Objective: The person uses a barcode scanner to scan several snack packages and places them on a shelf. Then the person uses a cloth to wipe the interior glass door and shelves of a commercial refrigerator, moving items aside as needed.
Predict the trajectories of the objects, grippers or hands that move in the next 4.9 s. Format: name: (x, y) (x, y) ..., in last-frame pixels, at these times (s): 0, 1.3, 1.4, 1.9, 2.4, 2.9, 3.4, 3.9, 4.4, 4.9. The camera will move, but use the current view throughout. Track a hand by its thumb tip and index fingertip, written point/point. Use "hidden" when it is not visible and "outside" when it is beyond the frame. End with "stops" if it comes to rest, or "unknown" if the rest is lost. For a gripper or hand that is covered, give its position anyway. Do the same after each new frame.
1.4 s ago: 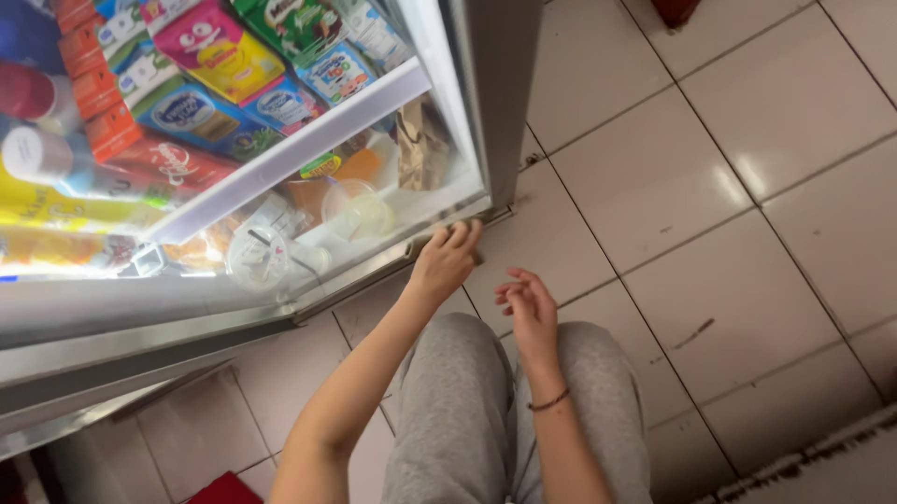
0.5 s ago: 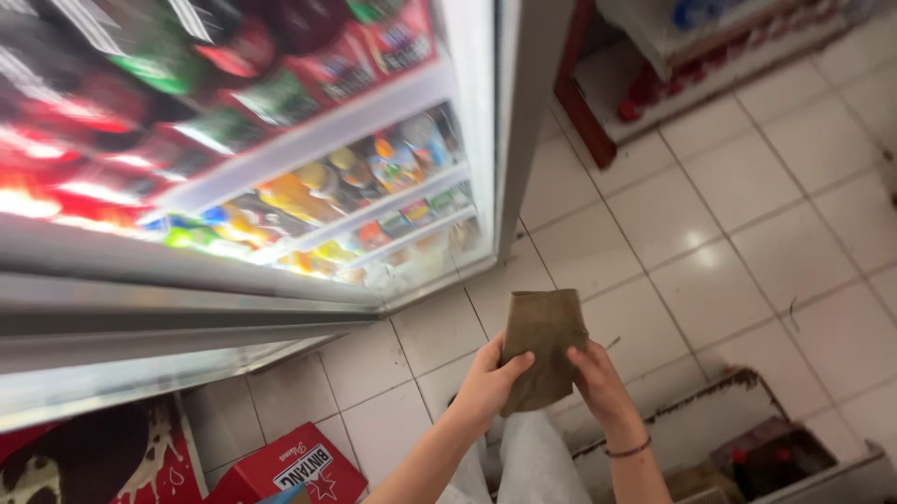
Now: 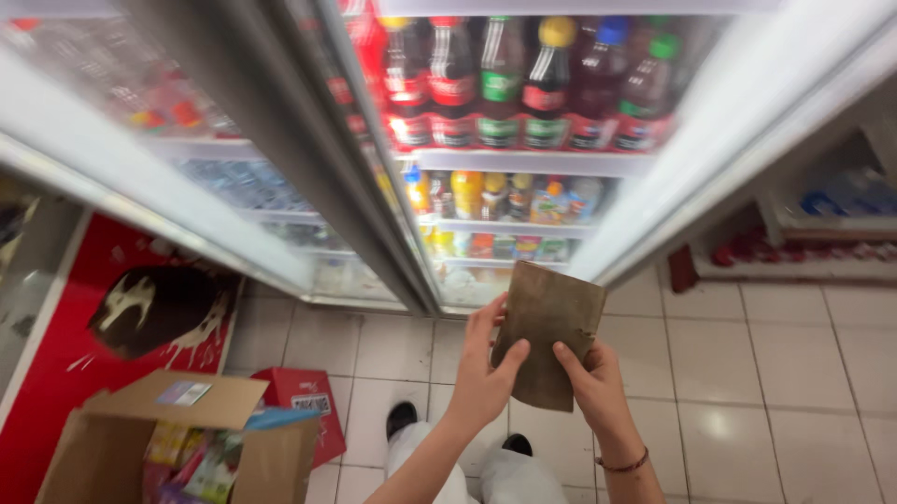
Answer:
brown folded cloth: (549, 333) outside outside hidden hidden outside outside outside (199, 226) (230, 154)
left hand: (521, 347)/(504, 296) outside outside unknown
right hand: (559, 346)/(549, 338) outside outside outside outside outside outside outside (81, 207)/(65, 187) (130, 183)/(125, 158)

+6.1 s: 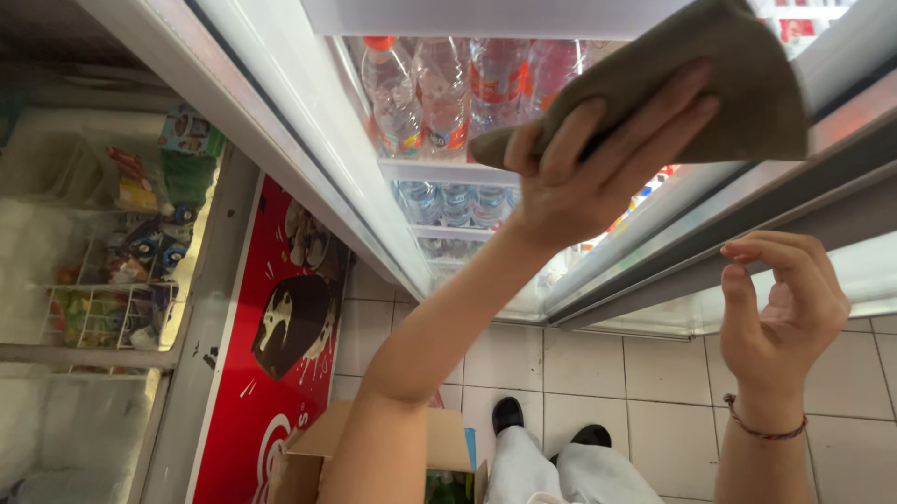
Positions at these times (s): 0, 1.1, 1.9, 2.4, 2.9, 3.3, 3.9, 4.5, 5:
brown folded cloth: (666, 98) (499, 255) (431, 267) (363, 242) (404, 280) (411, 290) (424, 298) (445, 306) (479, 260)
left hand: (633, 154)/(664, 120) (519, 271)/(501, 252) (450, 266)/(421, 262) (381, 247)/(347, 241) (419, 281)/(399, 283) (421, 290)/(403, 291) (426, 296)/(423, 297) (440, 302)/(441, 298) (488, 268)/(479, 264)
right hand: (731, 256)/(734, 250) (624, 296)/(615, 283) (565, 327)/(554, 317) (485, 311)/(478, 302) (503, 316)/(493, 307) (494, 322)/(486, 316) (489, 318)/(483, 311) (514, 320)/(509, 312) (541, 322)/(536, 314)

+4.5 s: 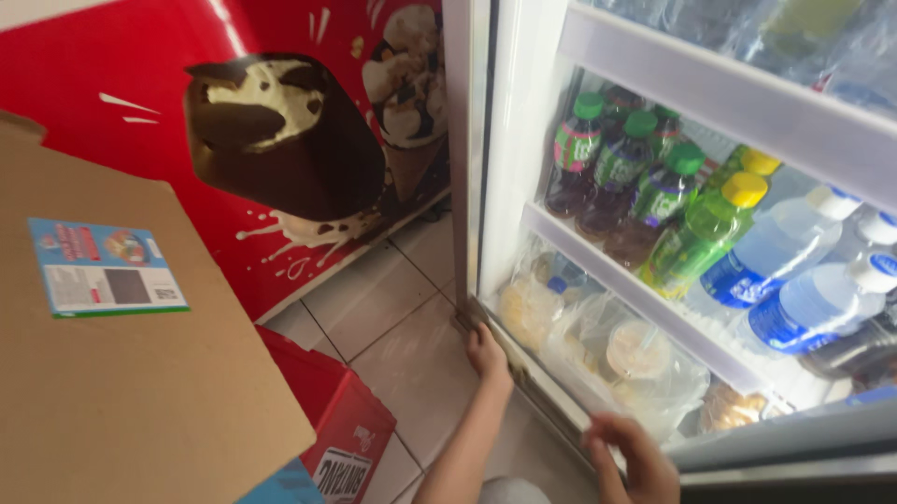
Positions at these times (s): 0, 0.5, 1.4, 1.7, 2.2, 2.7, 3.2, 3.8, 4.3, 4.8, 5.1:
brown folded cloth: (479, 333) (815, 111) outside (892, 292) hidden hidden outside (624, 434) (673, 367) (480, 317) (568, 264)
left hand: (480, 321)/(484, 321) (798, 183)/(813, 118) outside outside unknown
right hand: (593, 442)/(595, 418) (673, 499)/(674, 471) outside outside outside outside outside outside outside outside outside

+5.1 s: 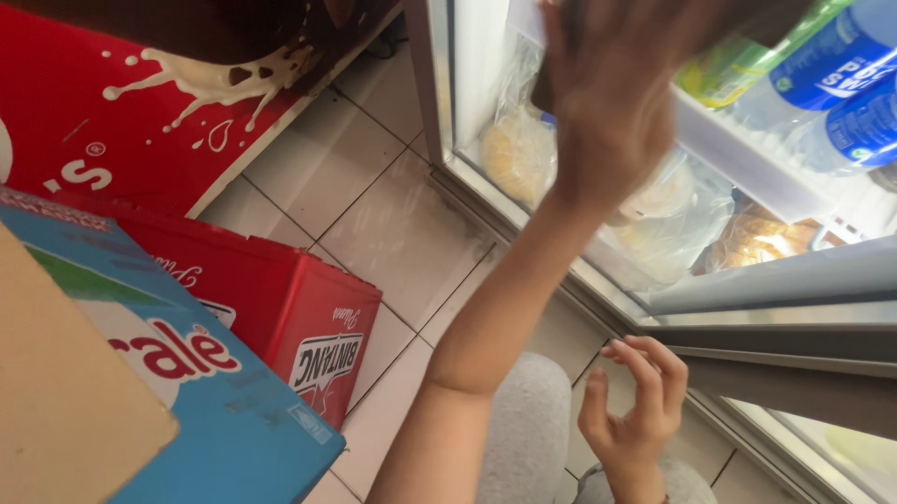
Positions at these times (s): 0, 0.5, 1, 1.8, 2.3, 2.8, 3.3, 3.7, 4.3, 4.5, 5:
brown folded cloth: (659, 35) (482, 156) (841, 177) (883, 269) (866, 305) (692, 281) (742, 283) (772, 355) hidden hidden hidden
left hand: (655, 55)/(689, 4) (470, 145)/(447, 126) (767, 219)/(832, 200) (829, 300)/(866, 288) (810, 337)/(876, 346) (667, 304)/(700, 298) (695, 321)/(732, 313) (657, 362)/(683, 326) unknown
right hand: (603, 364)/(620, 341) (571, 360)/(577, 334) (641, 371)/(656, 348) (710, 367)/(738, 352) (716, 378)/(740, 364) (723, 370)/(751, 354) (726, 393)/(749, 377) (811, 459)/(824, 427) unknown

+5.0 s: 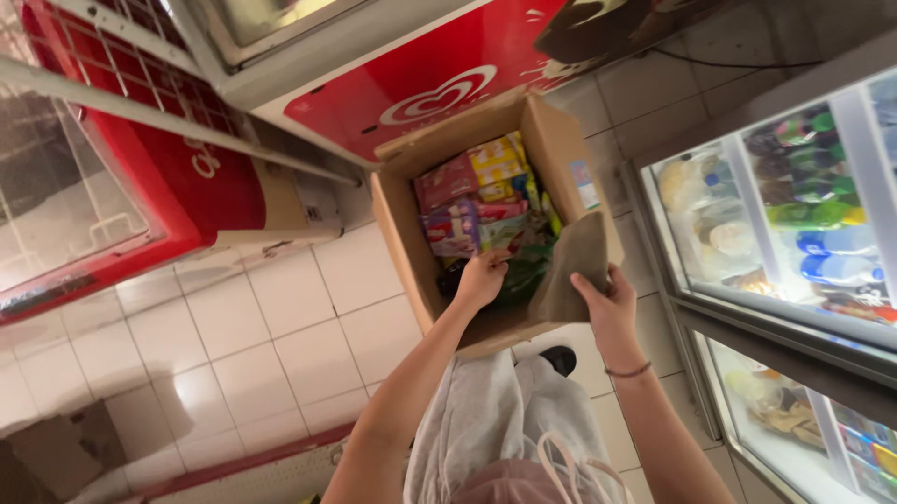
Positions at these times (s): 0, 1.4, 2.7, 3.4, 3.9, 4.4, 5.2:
brown folded cloth: (575, 269) hidden (719, 477) hidden hidden hidden hidden
green plaid cloth: (530, 241) (510, 188) outside outside outside outside outside
left hand: (504, 264)/(508, 252) (488, 232)/(505, 199) outside outside outside outside outside
right hand: (576, 275)/(584, 262) (541, 261)/(552, 234) outside outside outside outside outside

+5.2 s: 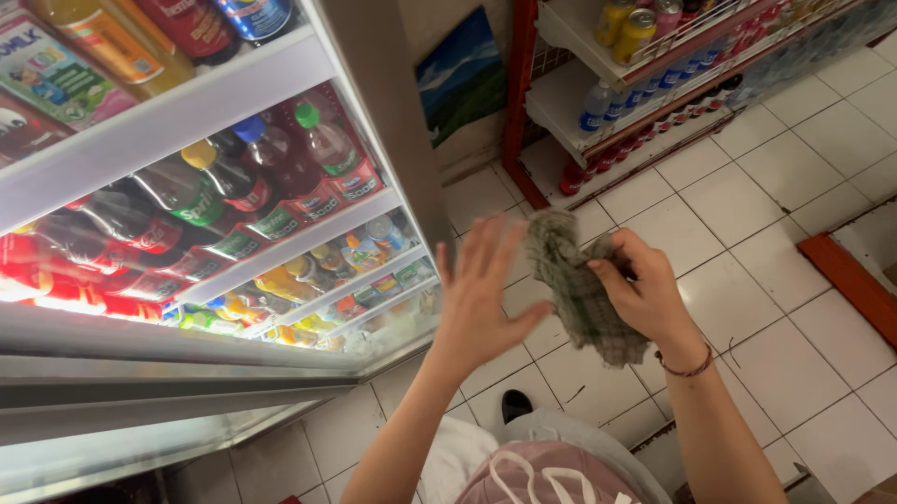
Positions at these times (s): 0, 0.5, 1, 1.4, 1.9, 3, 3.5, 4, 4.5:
green plaid cloth: (586, 291) (602, 308) (556, 268) (469, 306) outside hidden hidden hidden hidden
left hand: (545, 306)/(517, 228) (573, 272)/(574, 262) (531, 258)/(534, 247) (450, 294)/(449, 259) outside unknown
right hand: (595, 260)/(604, 263) (623, 246)/(619, 224) (602, 245)/(567, 248) (491, 287)/(474, 276) (502, 240)/(503, 195) unknown

